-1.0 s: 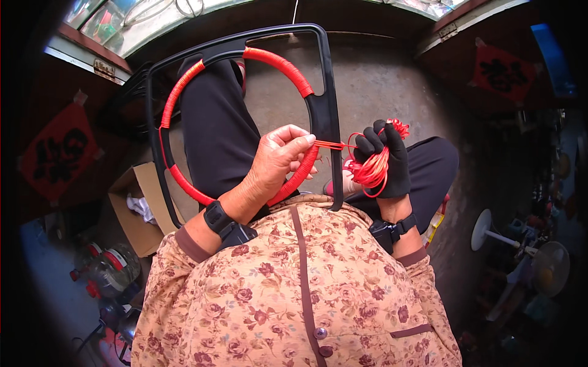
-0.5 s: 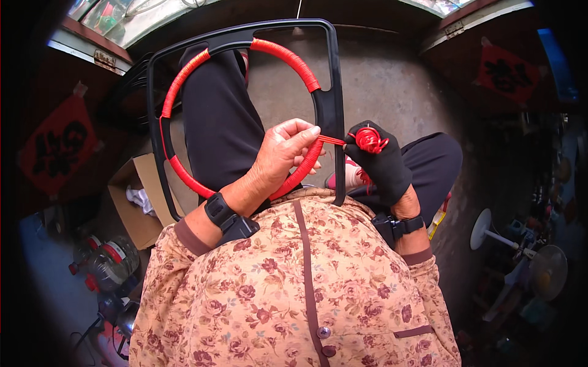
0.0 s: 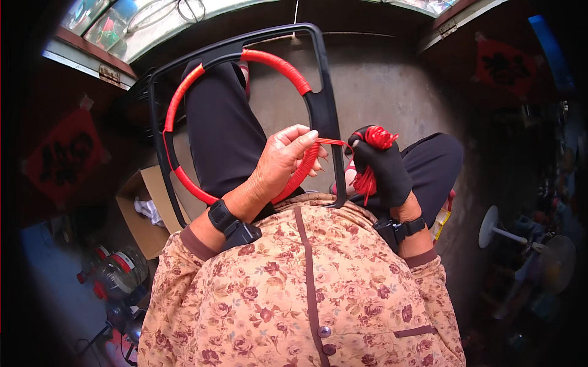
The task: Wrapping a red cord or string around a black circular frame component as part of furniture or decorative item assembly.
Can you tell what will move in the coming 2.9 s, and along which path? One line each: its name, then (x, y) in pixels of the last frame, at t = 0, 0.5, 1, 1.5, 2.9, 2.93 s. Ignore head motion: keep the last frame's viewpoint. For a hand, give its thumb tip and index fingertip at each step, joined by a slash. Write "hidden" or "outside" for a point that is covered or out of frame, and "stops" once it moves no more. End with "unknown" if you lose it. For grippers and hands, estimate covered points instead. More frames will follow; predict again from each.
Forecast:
black frame with red-wrapped ring: (244, 127) (258, 116) (262, 117) (258, 125) (243, 129) (242, 130)
bundle of red cord: (374, 154) (438, 167) (472, 189) (443, 125) (486, 176) (472, 170)
left hand: (315, 136)/(317, 143) (335, 143)/(323, 147) (313, 142)/(302, 153) (301, 114)/(327, 129) (313, 136)/(315, 130) (313, 137)/(314, 131)
right hand: (359, 146)/(357, 140) (462, 156)/(450, 147) (482, 184)/(477, 181) (442, 129)/(446, 116) (471, 156)/(469, 139) (467, 151)/(464, 134)

